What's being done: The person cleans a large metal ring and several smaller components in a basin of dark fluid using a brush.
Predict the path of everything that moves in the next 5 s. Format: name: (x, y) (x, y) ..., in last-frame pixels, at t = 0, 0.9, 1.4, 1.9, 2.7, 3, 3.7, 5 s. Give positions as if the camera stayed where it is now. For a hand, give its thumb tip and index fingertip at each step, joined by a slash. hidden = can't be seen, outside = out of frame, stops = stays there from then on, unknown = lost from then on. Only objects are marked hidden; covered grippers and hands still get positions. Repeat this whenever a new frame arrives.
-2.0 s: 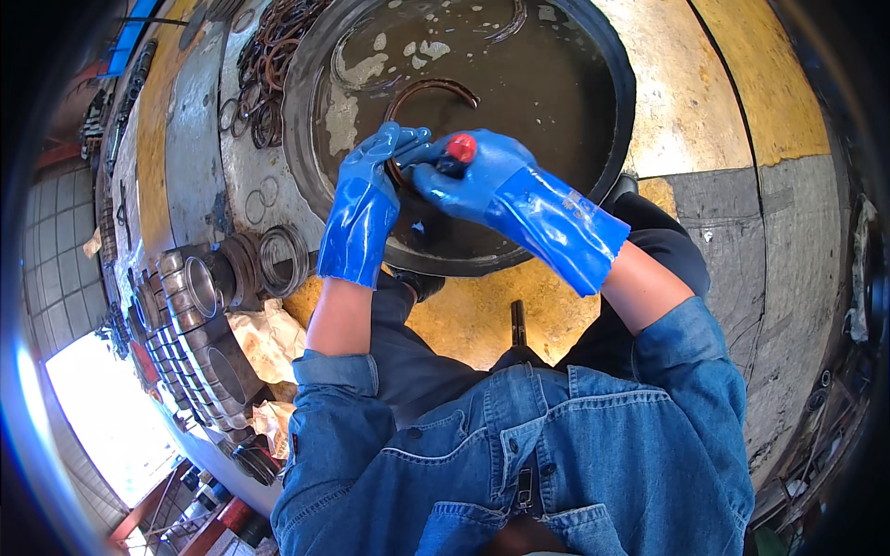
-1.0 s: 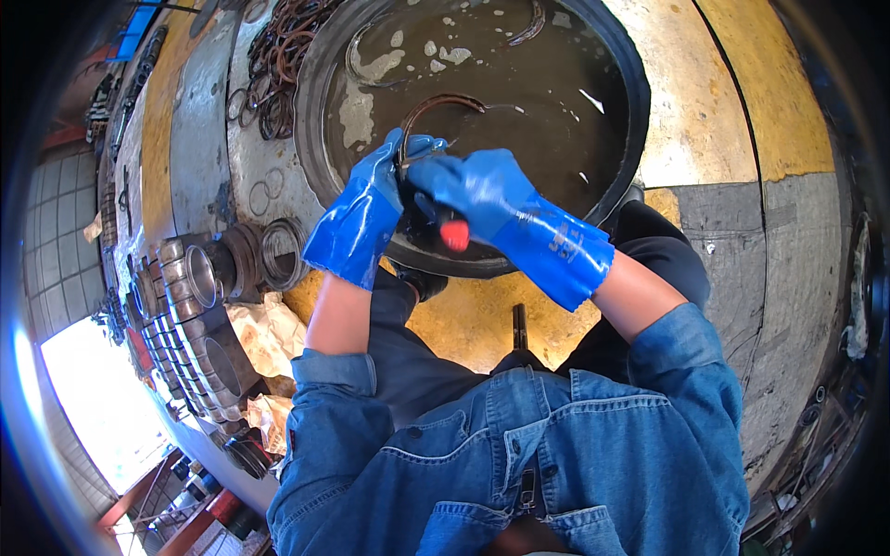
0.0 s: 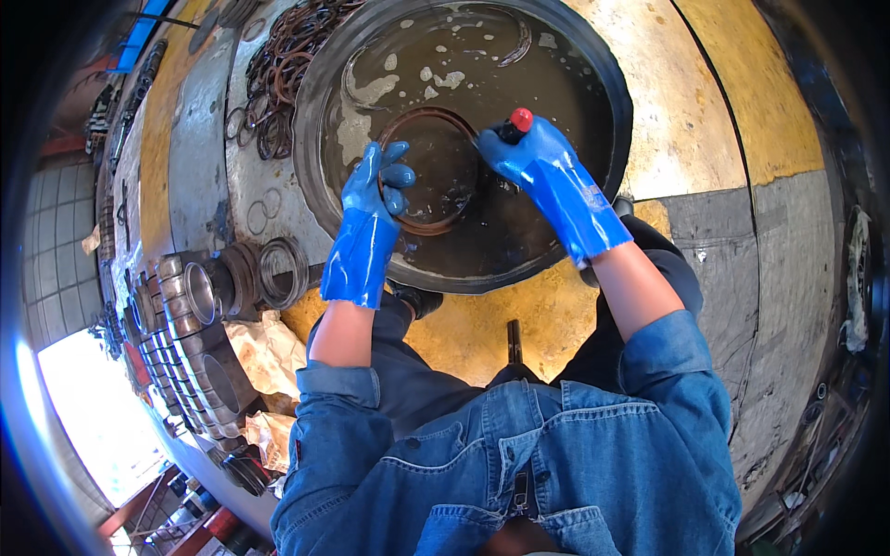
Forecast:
brush with red-tipped black handle: (509, 135) (505, 163) (515, 132) (503, 150) (487, 144) (509, 118) (518, 139) (503, 158)
reddish-brown metal ring: (428, 170) (406, 150) (418, 148) (390, 128) (429, 186) (412, 172) (414, 149) (397, 147)
left hand: (371, 145)/(402, 150) (350, 138)/(384, 136) (360, 136)/(402, 135) (307, 146)/(337, 128) (421, 163)/(418, 146) (380, 146)/(384, 142) (377, 142)/(379, 128) (365, 143)/(367, 130)
right hand: (485, 139)/(489, 138) (490, 163)/(495, 169) (486, 143)/(489, 143) (474, 145)/(473, 156) (478, 153)/(481, 145) (480, 127)/(480, 125) (499, 134)/(503, 151) (488, 161)/(494, 167)

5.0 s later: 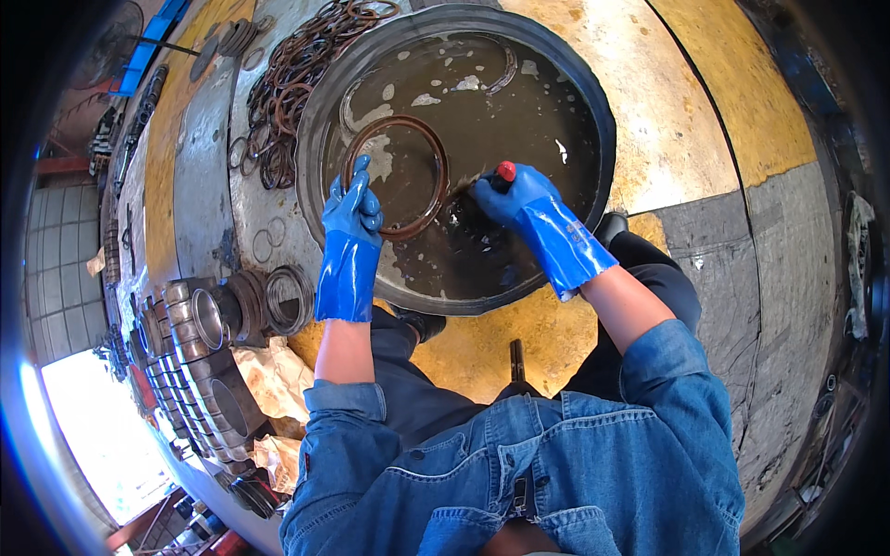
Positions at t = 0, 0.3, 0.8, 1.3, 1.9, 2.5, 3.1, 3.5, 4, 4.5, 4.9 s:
brush with red-tipped black handle: (495, 183) (480, 151) (492, 179) (494, 174) (498, 162) (492, 142) (509, 171) (499, 138) (478, 197) (500, 144) (497, 168)
reddish-brown metal ring: (395, 178) (419, 189) (415, 174) (404, 152) (428, 198) (411, 179) (394, 176) (419, 179) (402, 166) (410, 176) (410, 168)
left hand: (364, 175)/(366, 162) (389, 178)/(392, 165) (381, 176)/(386, 158) (344, 174)/(358, 150) (417, 181)/(413, 170) (374, 174)/(385, 159) (360, 172)/(366, 159) (379, 177)/(392, 162) (367, 173)/(375, 154) (379, 177)/(384, 161) (377, 179)/(383, 157)
right hand: (480, 188)/(487, 193) (465, 154)/(455, 139) (475, 182)/(478, 190) (471, 171)/(473, 179) (486, 164)/(486, 155) (474, 148)/(470, 144) (498, 168)/(501, 177) (485, 138)/(480, 130) (467, 186)/(465, 194) (484, 146)/(477, 142) (481, 169)/(478, 174)

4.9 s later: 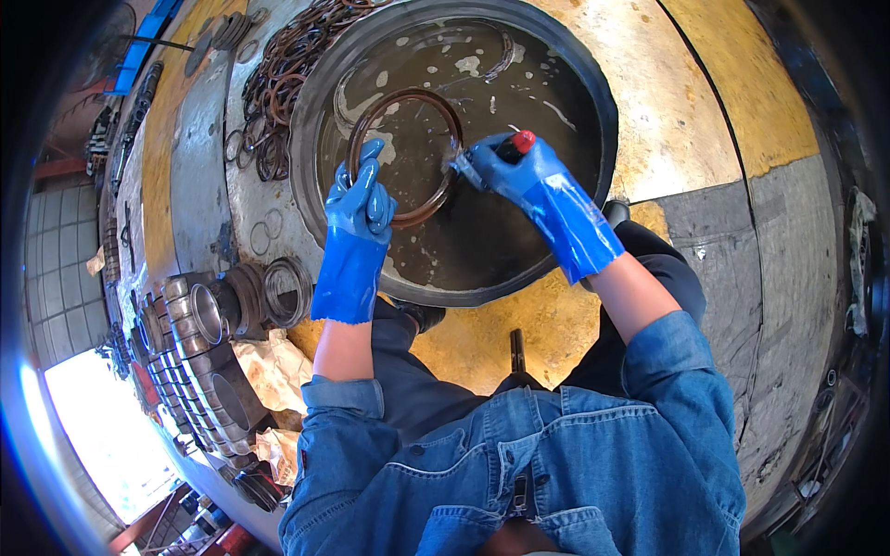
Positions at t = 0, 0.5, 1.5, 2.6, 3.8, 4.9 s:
brush with red-tipped black handle: (495, 156) (496, 170) (466, 196) (494, 146) (477, 264) (481, 191)
reddish-brown metal ring: (405, 157) (397, 161) (429, 163) (453, 201) (447, 201) (402, 165)
left hand: (372, 169)/(378, 146) (368, 160)/(372, 146) (406, 168)/(409, 151) (419, 184)/(423, 176) (415, 181)/(426, 182) (362, 157)/(368, 152)
right hand: (479, 157)/(475, 161) (478, 172)/(477, 187) (453, 188)/(446, 194) (464, 151)/(458, 154) (480, 266)/(458, 259) (457, 189)/(454, 195)

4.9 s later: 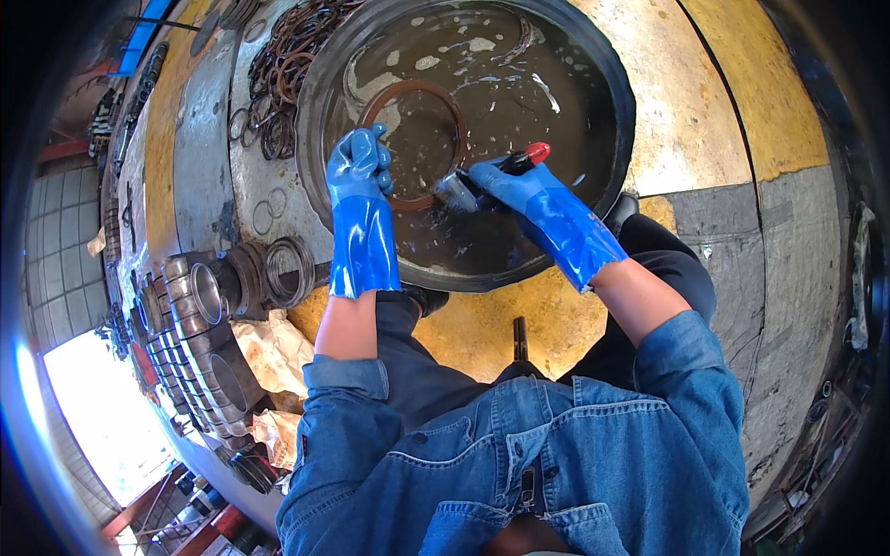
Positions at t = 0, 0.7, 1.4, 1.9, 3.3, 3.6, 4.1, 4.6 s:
brush with red-tipped black handle: (495, 175) (467, 177) (509, 130) (552, 120) (600, 82) stops
reddish-brown metal ring: (414, 145) (446, 160) (391, 126) (452, 130) hidden hidden hidden hidden
left hand: (374, 134)/(380, 130) (412, 139)/(419, 142) (328, 127)/(350, 120) (389, 136)/(410, 134) (538, 160)/(499, 141) (536, 157)/(504, 142) (530, 145)/(505, 141) (475, 125)/(468, 127)
right hand: (471, 171)/(467, 177) (469, 170)/(443, 142) (491, 121)/(483, 127) (542, 103)/(538, 100) (601, 66)/(583, 67) (604, 64)/(586, 64) (603, 60)/(585, 64) (586, 72)/(572, 82)

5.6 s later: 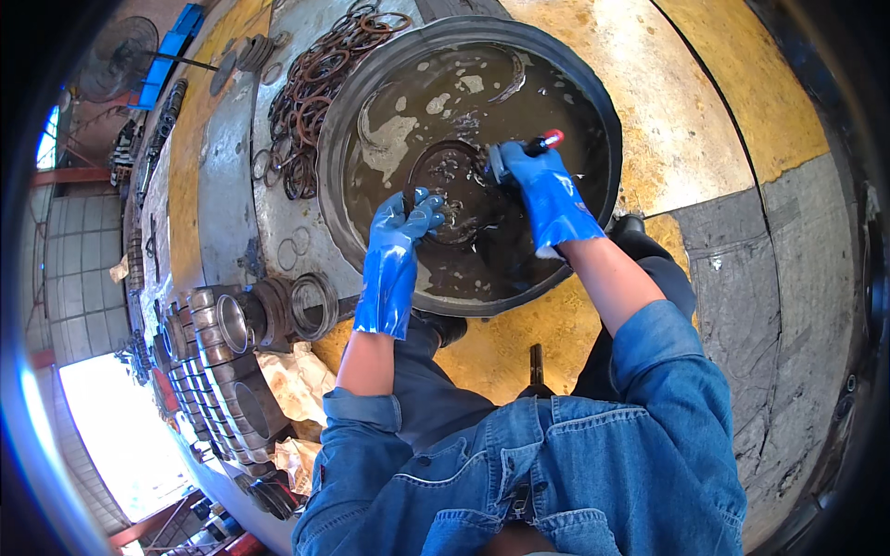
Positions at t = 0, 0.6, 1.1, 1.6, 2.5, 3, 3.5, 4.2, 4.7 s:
brush with red-tipped black handle: (520, 153) (519, 145) (496, 154) (462, 212) (475, 183) (502, 185) (466, 194) (479, 172) (481, 206)
dark metal ring: (451, 192) (457, 192) (462, 194) (455, 212) (433, 208) (420, 192) (442, 197) stops
left hand: (427, 203)/(424, 191) (438, 205)/(434, 191) (448, 210)/(436, 181) (424, 197)/(441, 206) (394, 183)/(407, 199) (381, 176)/(397, 190) (417, 179)/(426, 192) (429, 183)/(430, 188) (414, 185)/(421, 187)
right hand: (501, 148)/(500, 158) (491, 143)/(484, 144) (485, 142)/(478, 146) (448, 231)/(454, 232) (460, 189)/(449, 169) (484, 188)/(486, 202) (469, 183)/(452, 168) (467, 180)/(469, 170) (461, 210)/(464, 217)

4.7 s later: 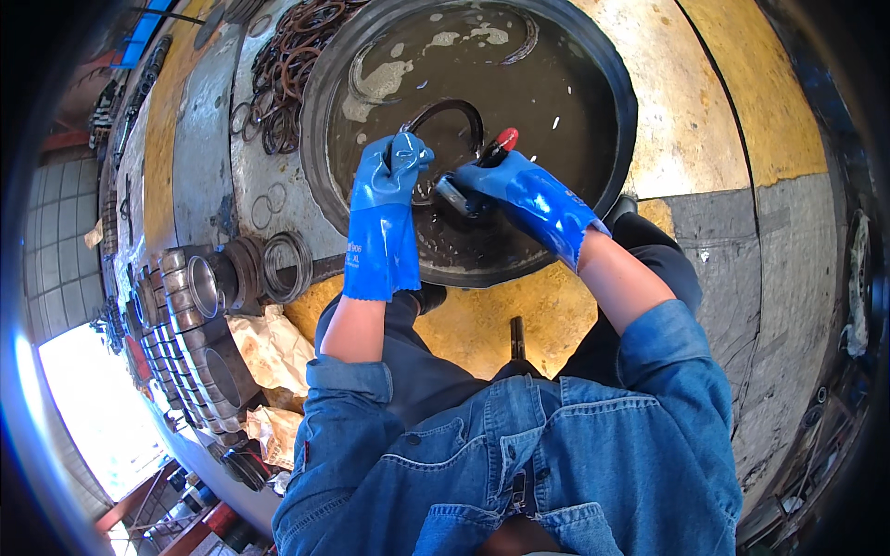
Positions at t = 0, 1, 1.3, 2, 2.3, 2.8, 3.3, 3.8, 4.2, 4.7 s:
brush with red-tipped black handle: (480, 170) (473, 144) (486, 163) (507, 113) (560, 114) (506, 146) (476, 174) (526, 106) (535, 100) (521, 150)
dark metal ring: (442, 153) (442, 151) (446, 152) (459, 163) (436, 136) (423, 120) (455, 175) (410, 161) (418, 147) (411, 130)
left hand: (410, 141)/(416, 144) (417, 135)/(424, 142) (426, 140)/(422, 137) (447, 169)/(445, 147) (396, 142)/(396, 126) (369, 142)/(377, 125) (450, 169)/(443, 126) (405, 150)/(395, 139) (387, 147)/(386, 128) (357, 134)/(364, 121)
right hand: (458, 171)/(460, 180) (472, 143)/(470, 126) (465, 172)/(474, 175) (480, 107)/(476, 110) (546, 91)/(538, 87) (486, 131)/(484, 149) (489, 154)/(486, 141) (505, 99)/(499, 106) (517, 81)/(510, 88) (501, 150)/(503, 152)

